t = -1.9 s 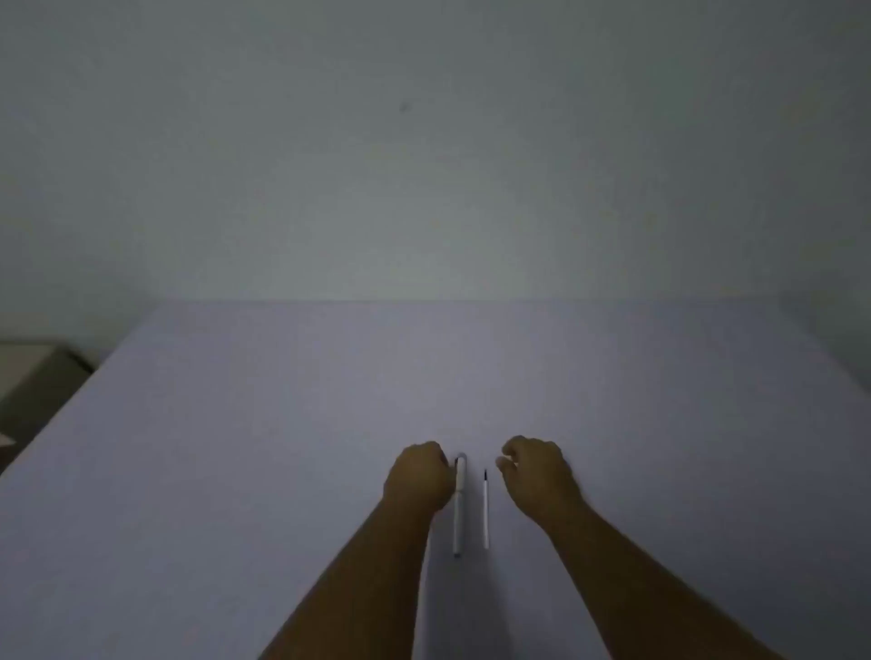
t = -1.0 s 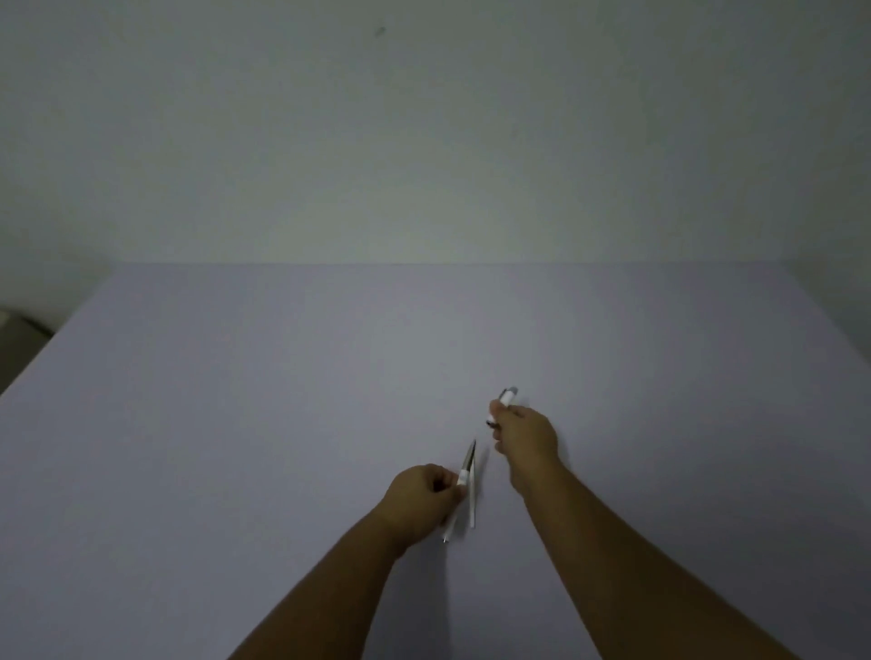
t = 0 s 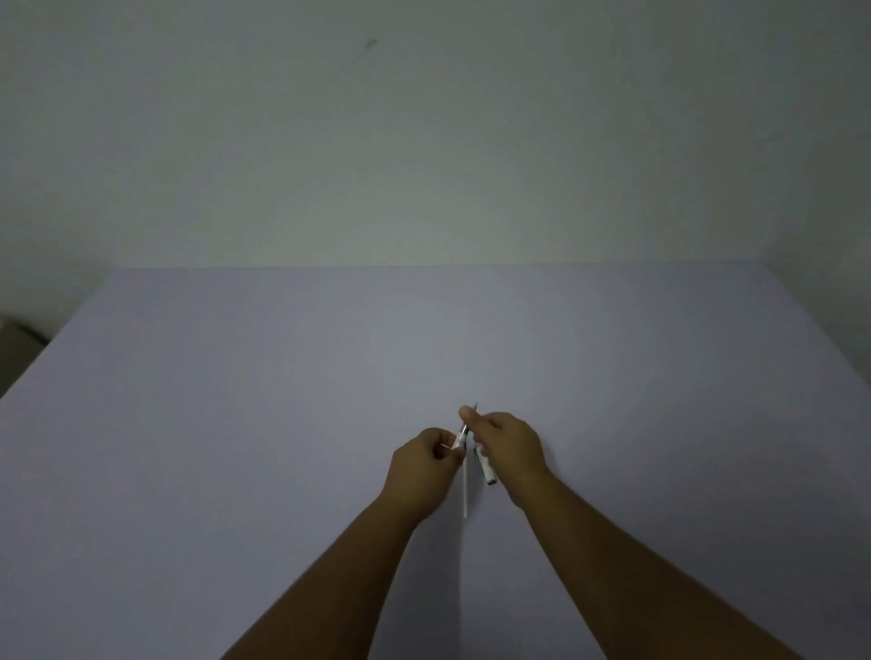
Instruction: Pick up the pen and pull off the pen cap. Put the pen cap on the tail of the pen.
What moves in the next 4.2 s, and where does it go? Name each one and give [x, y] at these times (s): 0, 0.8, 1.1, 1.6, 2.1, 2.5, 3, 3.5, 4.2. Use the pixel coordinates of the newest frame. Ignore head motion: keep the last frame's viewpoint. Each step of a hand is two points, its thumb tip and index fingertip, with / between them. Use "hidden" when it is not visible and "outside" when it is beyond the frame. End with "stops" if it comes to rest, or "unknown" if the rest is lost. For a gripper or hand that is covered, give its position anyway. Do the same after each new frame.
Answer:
white pen barrel: [456, 448] [464, 424] [465, 420] [467, 418] [471, 419] [470, 417] [468, 418] [455, 420] [448, 437]
silver pen tip section: [467, 426] [479, 405] [480, 403] [482, 400] [485, 400] [484, 398] [492, 385] [516, 391] [498, 457]
clear refill with black ink: hidden hidden hidden hidden hidden hidden [478, 406] [471, 399] [463, 416]
left hand: [456, 444]/[457, 445] [457, 417]/[470, 426] [456, 413]/[467, 421] [460, 414]/[471, 421] [461, 414]/[471, 422] [462, 413]/[473, 421] [465, 407]/[472, 413] [454, 414]/[466, 415] [444, 434]/[460, 435]
right hand: [463, 409]/[469, 438] [469, 396]/[466, 403] [471, 391]/[469, 396] [474, 395]/[471, 391] [473, 389]/[476, 402] [479, 399]/[471, 390] [483, 384]/[485, 364] [509, 397]/[510, 390] [500, 459]/[501, 451]

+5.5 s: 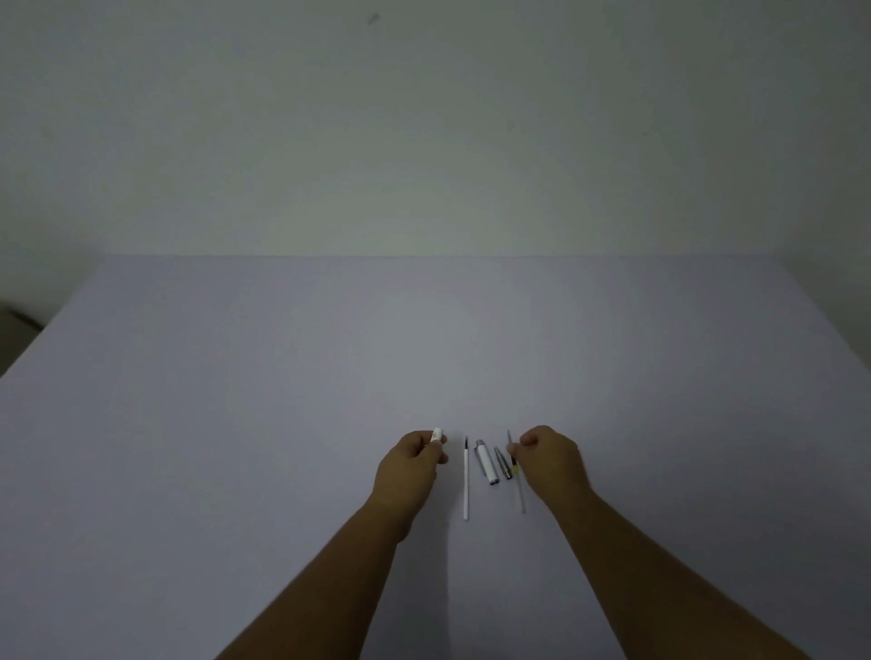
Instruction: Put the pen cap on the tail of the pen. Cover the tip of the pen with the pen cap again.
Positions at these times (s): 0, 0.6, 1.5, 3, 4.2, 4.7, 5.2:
white pen barrel: [435, 437] [414, 448] [453, 448] [451, 451] [453, 449] [455, 445] [455, 440]
silver pen tip section: [502, 464] [502, 464] [502, 464] [486, 387] [468, 425] stops
white pen refill: [465, 479] [448, 457] [468, 430] [461, 432] hidden hidden hidden
left hand: [435, 430]/[444, 436] [416, 448]/[417, 442] [457, 448]/[460, 438] stops
right hand: [512, 442]/[522, 444] [455, 461]/[460, 463] [489, 399]/[487, 409] [488, 383]/[487, 382] [452, 416]/[473, 429] [458, 406]/[471, 425] [461, 408]/[459, 411]

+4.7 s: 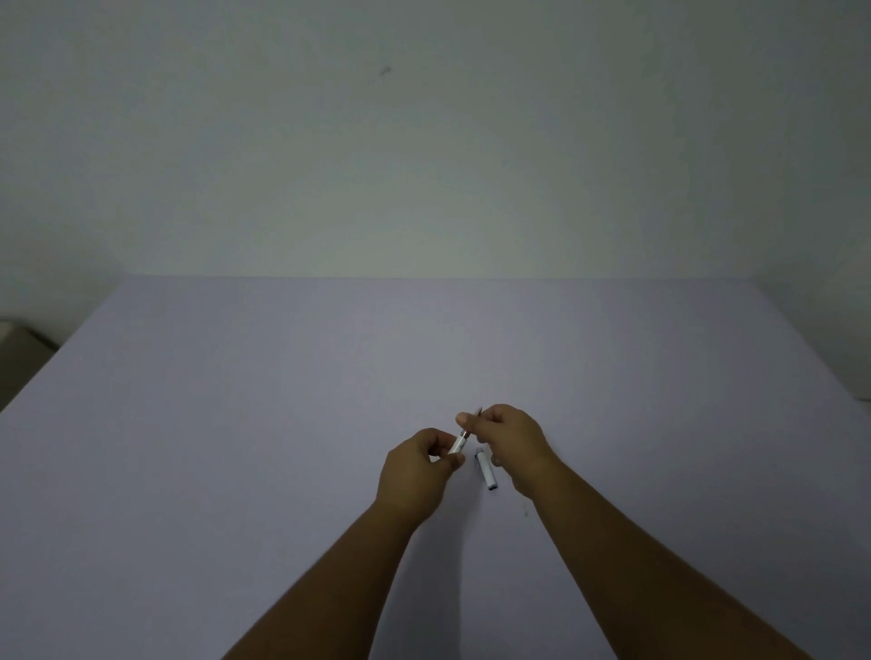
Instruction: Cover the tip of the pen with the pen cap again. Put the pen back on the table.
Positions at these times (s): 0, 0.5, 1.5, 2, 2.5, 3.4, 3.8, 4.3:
white pen barrel: [456, 448] [457, 443] [461, 443] [460, 440] [459, 442] [442, 459] [434, 471] [445, 469]
white pen cap with clip: [486, 469] [486, 469] [486, 469] [486, 469] [486, 469] [486, 469] [479, 451] [474, 396]
silver pen tip section: [471, 426] [469, 422] [475, 423] [473, 419] [474, 422] [452, 418] [439, 424] [462, 429]
left hand: [456, 448]/[456, 441] [458, 444]/[457, 439] [460, 441]/[460, 439] [459, 440]/[458, 436] [458, 437]/[454, 435] [448, 445]/[447, 446] [439, 456]/[442, 454] [457, 455]/[458, 451]
right hand: [459, 411]/[471, 429] [462, 412]/[460, 416] [462, 413]/[466, 424] [466, 407]/[471, 420] [453, 405]/[468, 431] [484, 407]/[486, 423] [478, 445]/[487, 447] [469, 387]/[466, 395]

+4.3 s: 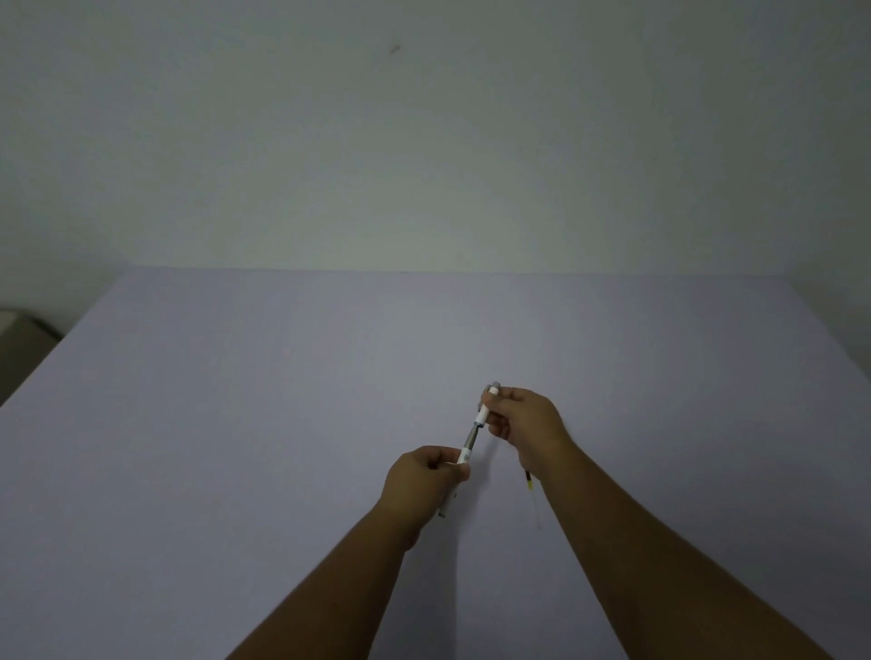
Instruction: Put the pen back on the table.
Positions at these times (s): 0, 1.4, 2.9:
white pen barrel: [455, 480] [457, 498] [458, 502]
white pen cap with clip: [487, 406] [463, 449] [461, 452]
clear refill with black ink: [531, 486] [513, 473] [497, 473]
left hand: [467, 466]/[468, 462] [461, 477]/[454, 472] [463, 478]/[450, 471]
right hand: [481, 393]/[478, 402] [517, 485]/[520, 484] [492, 479]/[502, 482]

